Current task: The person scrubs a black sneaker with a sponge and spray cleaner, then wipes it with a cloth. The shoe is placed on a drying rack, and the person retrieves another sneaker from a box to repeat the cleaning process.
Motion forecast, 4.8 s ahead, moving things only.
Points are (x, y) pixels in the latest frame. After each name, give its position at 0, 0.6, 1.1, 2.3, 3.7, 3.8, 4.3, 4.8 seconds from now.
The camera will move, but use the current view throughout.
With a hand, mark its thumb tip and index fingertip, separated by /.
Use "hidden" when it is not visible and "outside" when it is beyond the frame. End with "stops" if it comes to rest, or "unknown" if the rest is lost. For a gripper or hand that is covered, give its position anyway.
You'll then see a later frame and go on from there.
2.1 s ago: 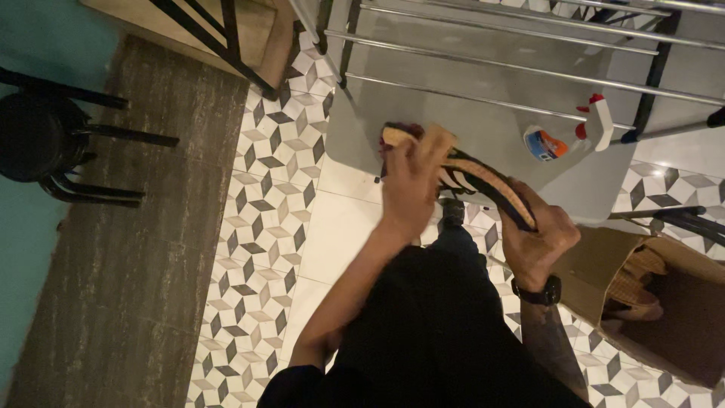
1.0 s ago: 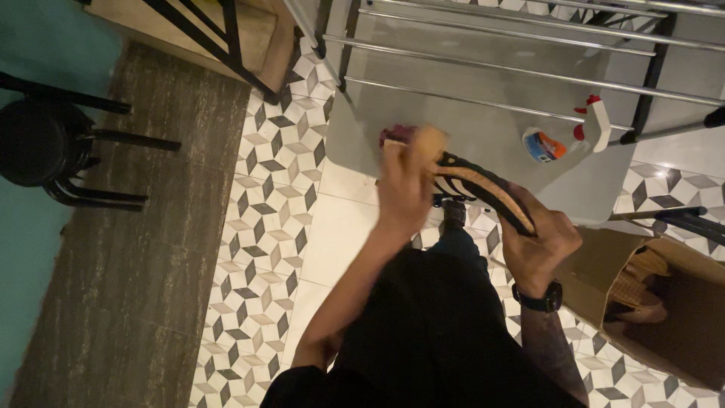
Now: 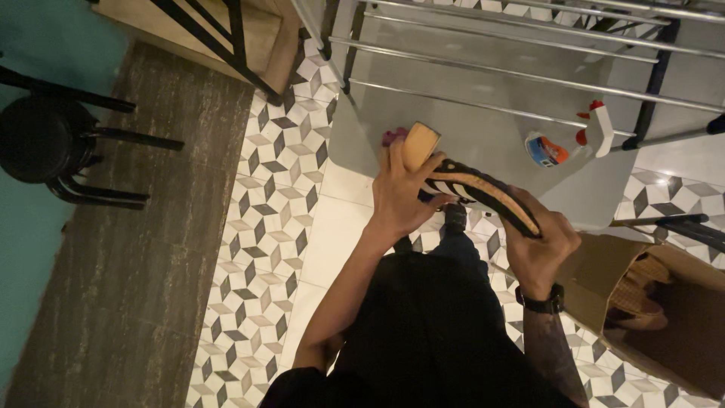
black sneaker with white stripes and tan sole: (469, 186) (446, 202) (454, 198) (494, 179) (484, 166) stops
wooden scrub brush: (418, 148) (431, 172) (448, 188) (482, 161) (496, 158) (469, 143) (472, 135) (501, 156)
left hand: (452, 201)/(441, 157) (448, 218)/(449, 183) (447, 210)/(447, 171) (484, 181)/(466, 147) (488, 174)/(482, 138) (471, 164)/(460, 129) (476, 159)/(467, 117) (491, 176)/(487, 133)
right hand: (502, 207)/(521, 188) (455, 216)/(470, 193) (470, 206)/(484, 196) (514, 195)/(521, 172) (506, 189)/(523, 167) stops

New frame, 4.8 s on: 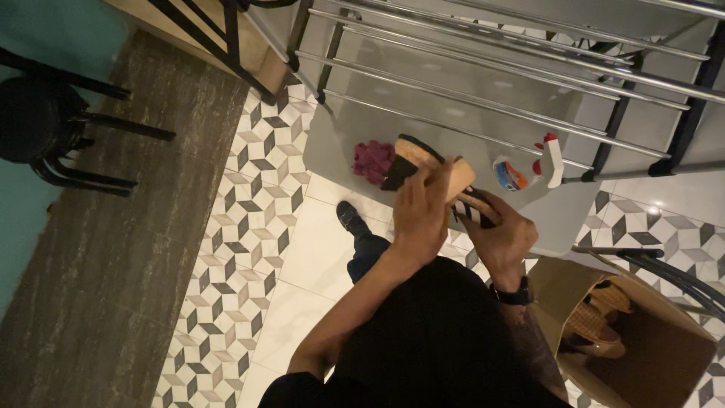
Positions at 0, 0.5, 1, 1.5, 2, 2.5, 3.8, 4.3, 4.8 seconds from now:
wooden scrub brush: (454, 180) (419, 160) (424, 165) (449, 176) (412, 157) (418, 162) (425, 166) (386, 143) (402, 155)
left hand: (445, 198)/(440, 158) (426, 179)/(410, 146) (432, 186)/(417, 152) (440, 192)/(432, 156) (416, 177)/(401, 145) (430, 182)/(412, 152) (436, 192)/(419, 159) (394, 153)/(379, 132) (407, 166)/(401, 146)
right hand: (465, 212)/(483, 190) (467, 212)/(486, 190) (463, 214)/(485, 192) (469, 213)/(490, 191) (469, 217)/(488, 194) (468, 216)/(491, 193) (466, 222)/(486, 199) (460, 226)/(483, 201) (455, 225)/(461, 180)

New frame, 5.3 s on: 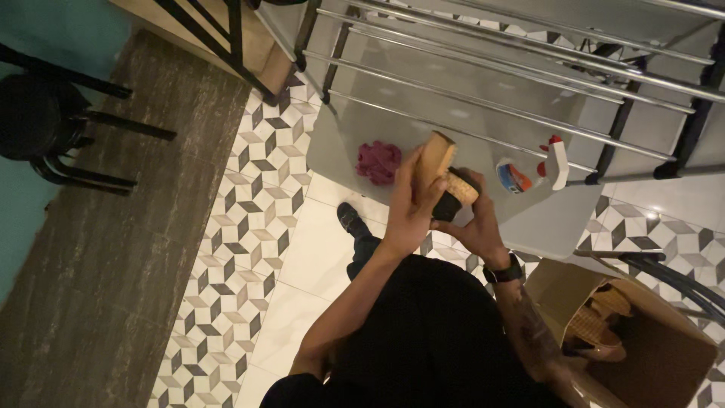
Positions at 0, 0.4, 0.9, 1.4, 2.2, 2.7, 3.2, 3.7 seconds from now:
black sneaker with white stripes and tan sole: (454, 195) (462, 197) (466, 199) (473, 207) (474, 210) (469, 204) (474, 209) (465, 201)
wooden scrub brush: (434, 161) (476, 194) (446, 164) (470, 188) (462, 183) (455, 170) (462, 187) (442, 168)
left hand: (442, 182)/(423, 147) (475, 213)/(462, 169) (450, 189)/(434, 150) (466, 210)/(454, 165) (464, 208)/(453, 164) (458, 196)/(441, 154) (459, 209)/(447, 165) (445, 188)/(433, 156)
right hand: (427, 223)/(456, 169) (451, 206)/(459, 181) (442, 218)/(475, 178) (446, 215)/(473, 180) (446, 217)/(473, 183) (446, 222)/(476, 180) (444, 223)/(474, 184) (443, 229)/(480, 182)

